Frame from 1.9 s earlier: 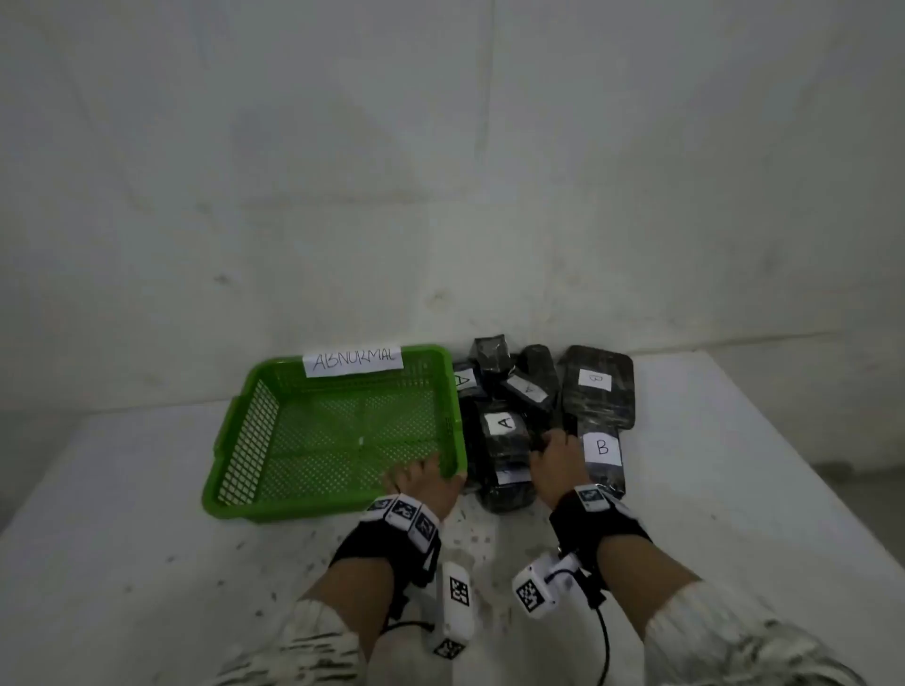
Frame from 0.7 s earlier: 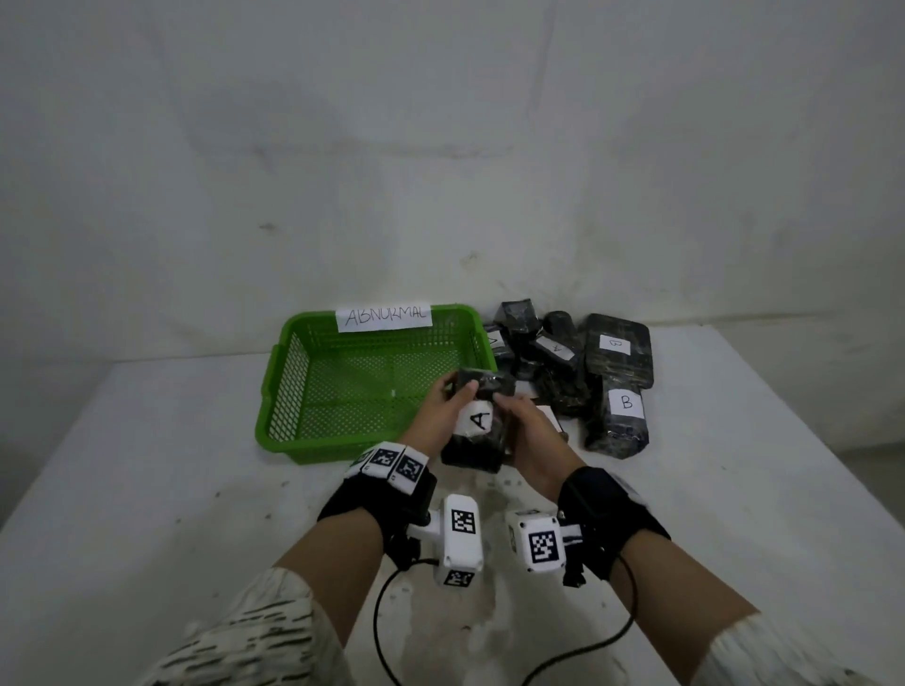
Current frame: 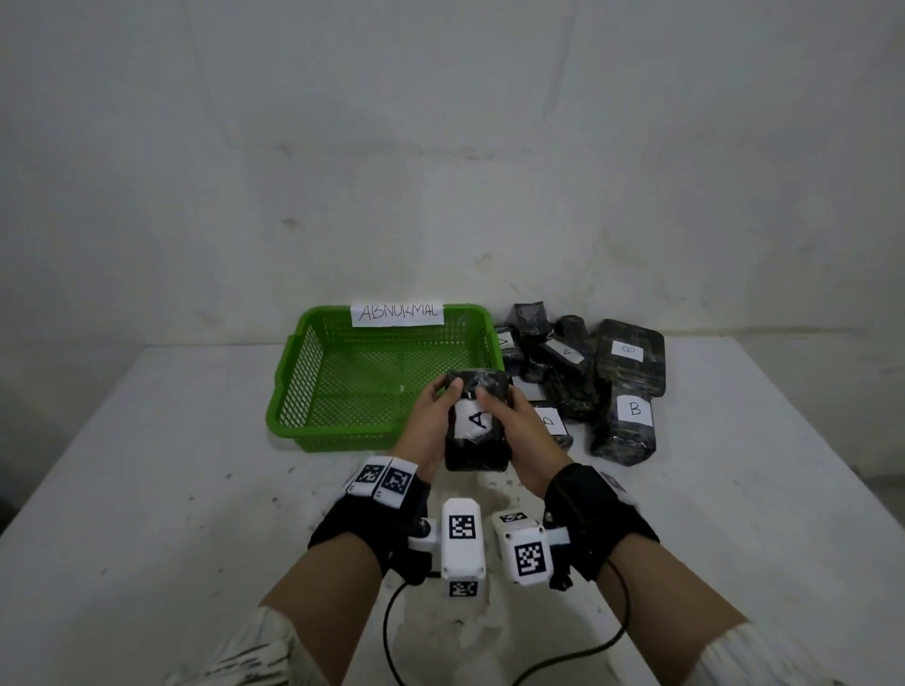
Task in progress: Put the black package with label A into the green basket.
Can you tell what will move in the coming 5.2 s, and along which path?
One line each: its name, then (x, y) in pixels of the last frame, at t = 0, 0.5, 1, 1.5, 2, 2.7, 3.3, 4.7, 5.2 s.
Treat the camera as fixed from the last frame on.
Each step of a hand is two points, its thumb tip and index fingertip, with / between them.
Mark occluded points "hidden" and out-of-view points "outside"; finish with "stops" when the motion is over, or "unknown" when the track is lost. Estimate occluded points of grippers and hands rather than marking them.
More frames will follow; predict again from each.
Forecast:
left hand: (463, 384)/(461, 379) (455, 395)/(461, 387) (467, 423)/(464, 398) (466, 425)/(457, 399) (456, 384)/(500, 407) (468, 388)/(475, 384) (470, 396)/(472, 382) (464, 408)/(467, 385) (483, 398)/(476, 385)
right hand: (473, 391)/(476, 383) (466, 417)/(472, 396) (476, 420)/(478, 397) (504, 397)/(489, 402) (487, 395)/(489, 391) (501, 389)/(484, 383) (479, 407)/(482, 384) (500, 401)/(495, 384) (496, 381)/(491, 376)

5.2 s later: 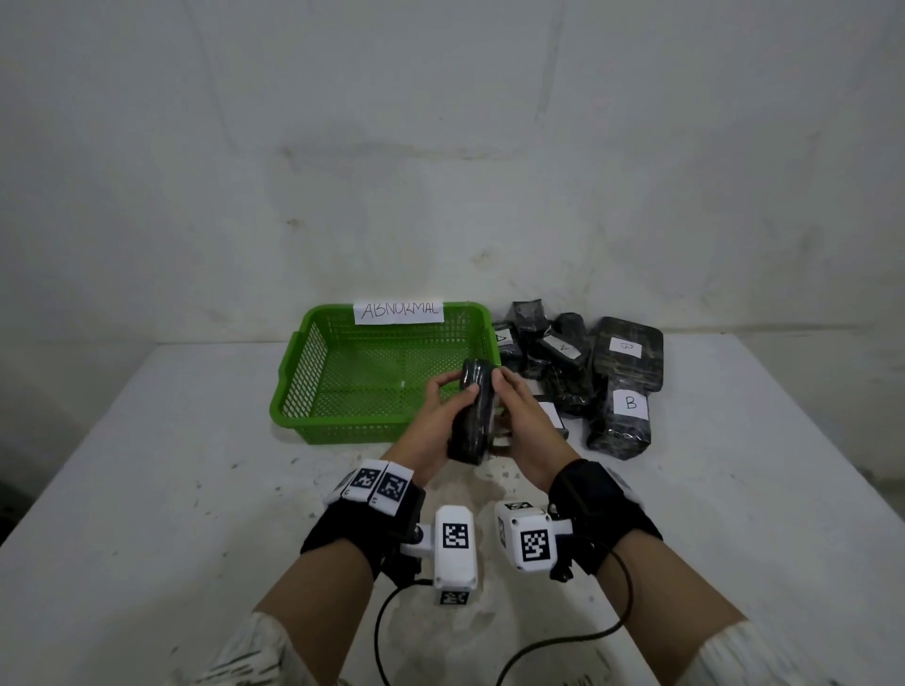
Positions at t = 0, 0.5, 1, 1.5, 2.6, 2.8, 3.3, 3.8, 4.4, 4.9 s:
left hand: (475, 388)/(469, 376) (469, 383)/(467, 377) (467, 389)/(463, 373) (469, 397)/(461, 375) (469, 375)/(469, 368) (468, 369)/(470, 369) (459, 373)/(467, 366) (468, 392)/(469, 373) (431, 358)/(456, 375) (452, 365)/(456, 367)
right hand: (487, 371)/(485, 367) (473, 383)/(469, 374) (467, 408)/(461, 380) (456, 428)/(468, 383) (478, 370)/(467, 362) (467, 382)/(467, 366) (452, 405)/(456, 367) (455, 411)/(459, 369) (470, 406)/(512, 353) (465, 383)/(456, 367)

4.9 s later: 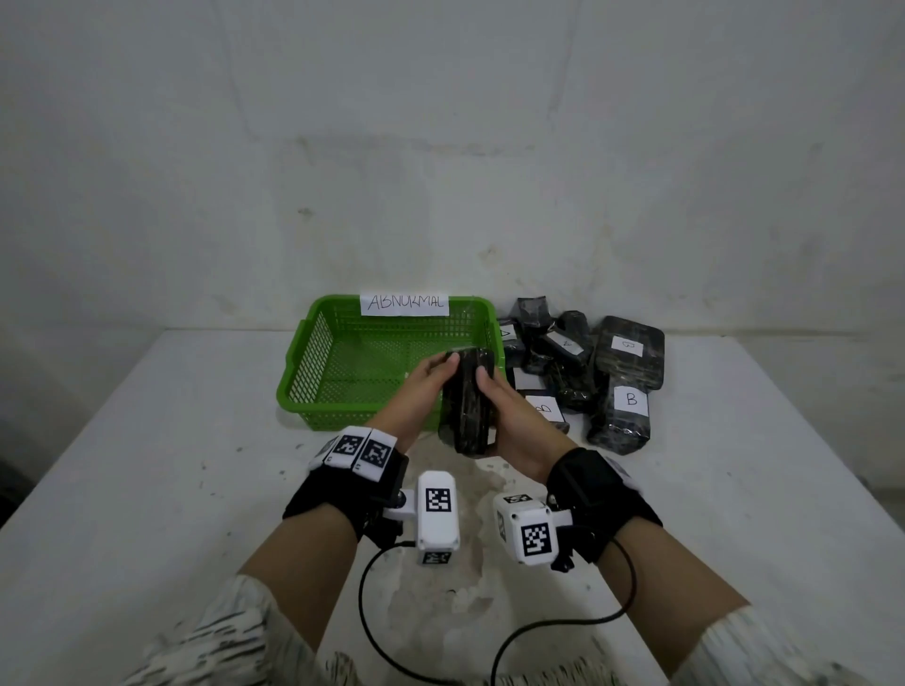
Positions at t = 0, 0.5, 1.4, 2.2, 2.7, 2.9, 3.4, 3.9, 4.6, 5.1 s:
flat black package labeled A: (470, 402) (466, 394) (473, 398) (459, 392) (462, 399) (457, 401) (469, 390) (457, 385) (396, 331) (375, 337)
left hand: (459, 353)/(463, 357) (472, 367)/(461, 347) (446, 358)/(481, 375) (457, 363)/(474, 389) (418, 344)/(463, 388) (408, 349)/(441, 368) (448, 362)/(469, 375) (449, 366)/(458, 362) (381, 319)/(374, 329) (338, 340)/(285, 337)
right hand: (472, 371)/(462, 356) (462, 392)/(472, 352) (466, 374)/(472, 353) (454, 404)/(476, 370) (482, 373)/(492, 405) (475, 387)/(477, 388) (462, 373)/(464, 361) (461, 410)/(460, 358) (412, 335)/(431, 319) (394, 336)/(401, 338)

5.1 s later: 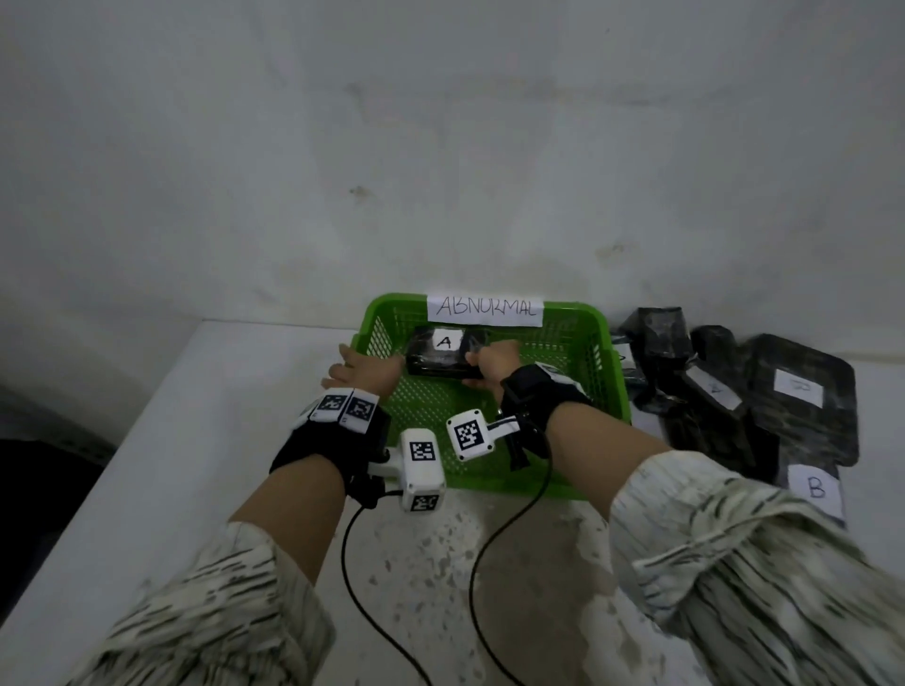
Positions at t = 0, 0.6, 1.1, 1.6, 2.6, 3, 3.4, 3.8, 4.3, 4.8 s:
flat black package labeled A: (444, 352) (424, 355) stops
small black package labeled A: (710, 392) (710, 392) (699, 383) (687, 390) (601, 459) (596, 460) (594, 463) (578, 463) (598, 476) (589, 464)
left hand: (399, 360)/(335, 351) (417, 360)/(345, 346) (605, 466)/(570, 452) (604, 492)/(597, 481) (604, 436)/(609, 408) (601, 456)/(605, 408) (598, 474)/(577, 402) (586, 439)/(572, 423) (600, 468)/(596, 431) (591, 464)/(575, 415)
right hand: (470, 356)/(477, 353) (477, 358)/(480, 331) (683, 403)/(691, 374) (694, 401)/(732, 394) (612, 434)/(586, 433) (597, 476)/(580, 447) (589, 503)/(589, 442) (595, 492)/(613, 426) (625, 450)/(613, 455) (590, 494)/(601, 439)

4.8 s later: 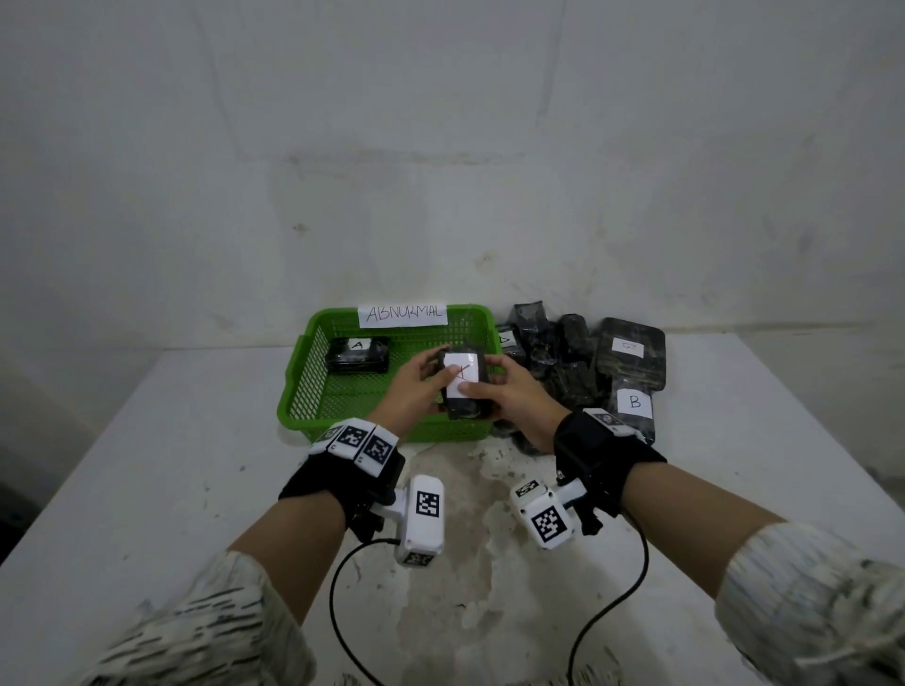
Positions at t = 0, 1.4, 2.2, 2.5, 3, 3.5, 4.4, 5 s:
left hand: (457, 368)/(451, 348) (461, 371)/(457, 347) (448, 347)/(456, 353) (463, 365)/(459, 353) (456, 366)/(450, 359) (475, 408)/(476, 356) (429, 352)/(434, 365) (436, 375)/(426, 373)
right hand: (458, 386)/(471, 363) (458, 390)/(471, 367) (458, 375)/(474, 376) (457, 399)/(469, 373) (451, 390)/(461, 362) (475, 360)/(465, 367) (456, 381)/(449, 376) (486, 408)/(458, 388)

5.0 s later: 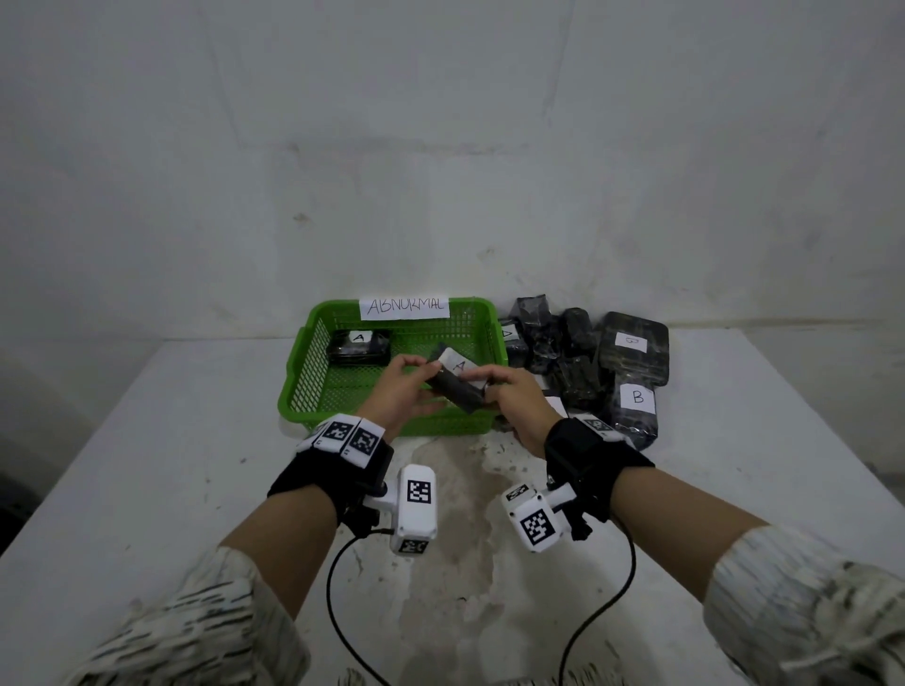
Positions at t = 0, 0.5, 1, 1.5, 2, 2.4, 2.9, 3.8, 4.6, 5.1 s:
small black package labeled A: (460, 376) (437, 354) (416, 341) stops
square black package labeled A: (512, 338) (512, 338) (512, 338) (512, 338) (512, 338) (509, 337) (521, 334) (486, 346) (467, 361) (466, 362)
left hand: (438, 368)/(428, 367) (409, 350)/(404, 342) (343, 330)/(289, 340) (345, 336)/(282, 342) (451, 329)/(412, 329) (500, 345)/(494, 341) (500, 342)/(492, 337) (478, 325)/(478, 307) (460, 349)/(448, 319) (459, 358)/(440, 328)
right hand: (489, 403)/(460, 383) (447, 358)/(452, 357) (421, 343)/(427, 347) (411, 336)/(421, 348) (510, 322)/(510, 328) (513, 345)/(528, 352) (538, 327)/(538, 333) (491, 315)/(487, 321) (464, 362)/(471, 347) (455, 370)/(474, 340)

